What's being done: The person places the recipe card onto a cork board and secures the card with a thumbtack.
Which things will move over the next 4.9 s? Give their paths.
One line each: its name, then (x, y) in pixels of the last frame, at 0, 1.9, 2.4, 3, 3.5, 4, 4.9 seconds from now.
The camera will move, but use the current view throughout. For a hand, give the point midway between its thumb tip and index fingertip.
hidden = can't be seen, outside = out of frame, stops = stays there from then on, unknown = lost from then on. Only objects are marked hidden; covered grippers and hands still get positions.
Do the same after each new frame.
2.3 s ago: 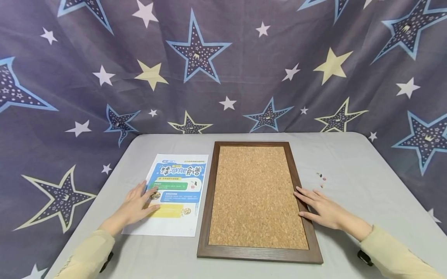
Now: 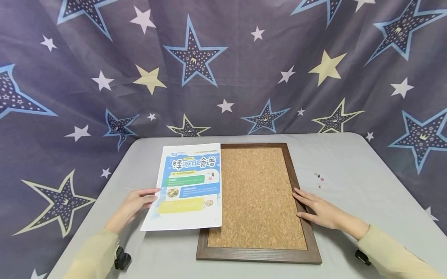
colorful printed recipe sheet: (187, 185) (251, 191) (254, 195) stops
left hand: (155, 193) (215, 196) (218, 197) (220, 198) (219, 197) (220, 197) (220, 201)

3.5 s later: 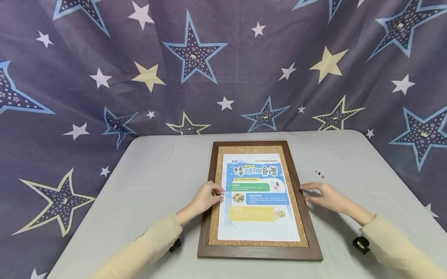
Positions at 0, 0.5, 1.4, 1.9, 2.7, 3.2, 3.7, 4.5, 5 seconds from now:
orange thumbtack: (321, 184) (321, 184) (320, 184) (319, 184) (307, 173) (296, 167) (285, 163) (279, 162) (279, 162)
right hand: (299, 192) (313, 183) (314, 184) (313, 184) (303, 173) (292, 166) (281, 161) (275, 161) (275, 161)

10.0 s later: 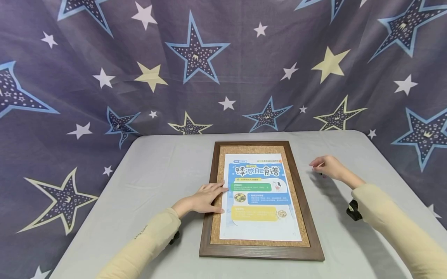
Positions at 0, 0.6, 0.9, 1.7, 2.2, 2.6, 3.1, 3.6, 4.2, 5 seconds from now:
pink thumbtack: hidden (323, 177) (323, 177) (323, 177) (324, 177) (323, 177) (319, 175) (300, 168) (267, 161) (239, 164)
right hand: (307, 167) (318, 177) (317, 178) (317, 178) (318, 178) (318, 177) (315, 173) (295, 167) (262, 161) (235, 162)

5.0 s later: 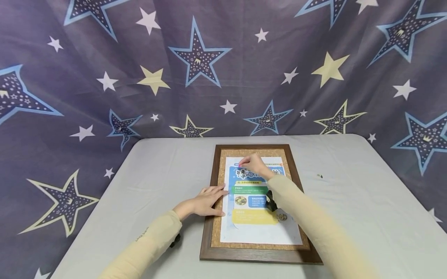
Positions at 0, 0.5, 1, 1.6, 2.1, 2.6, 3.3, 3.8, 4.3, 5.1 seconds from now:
pink thumbtack: (240, 167) (234, 167) (230, 166) stops
right hand: (235, 165) (228, 163) (225, 163) (224, 164) (224, 164) (223, 164) (223, 164) (224, 164) (224, 164) (227, 166)

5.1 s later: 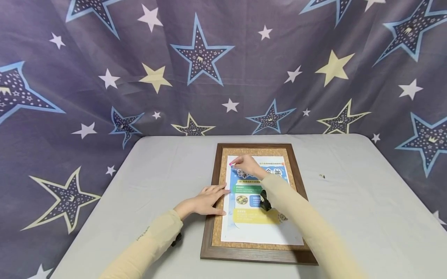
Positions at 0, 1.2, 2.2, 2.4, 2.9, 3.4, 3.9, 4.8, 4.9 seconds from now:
right hand: (228, 165) (249, 164) (298, 163) (305, 165) (316, 173) (318, 177) stops

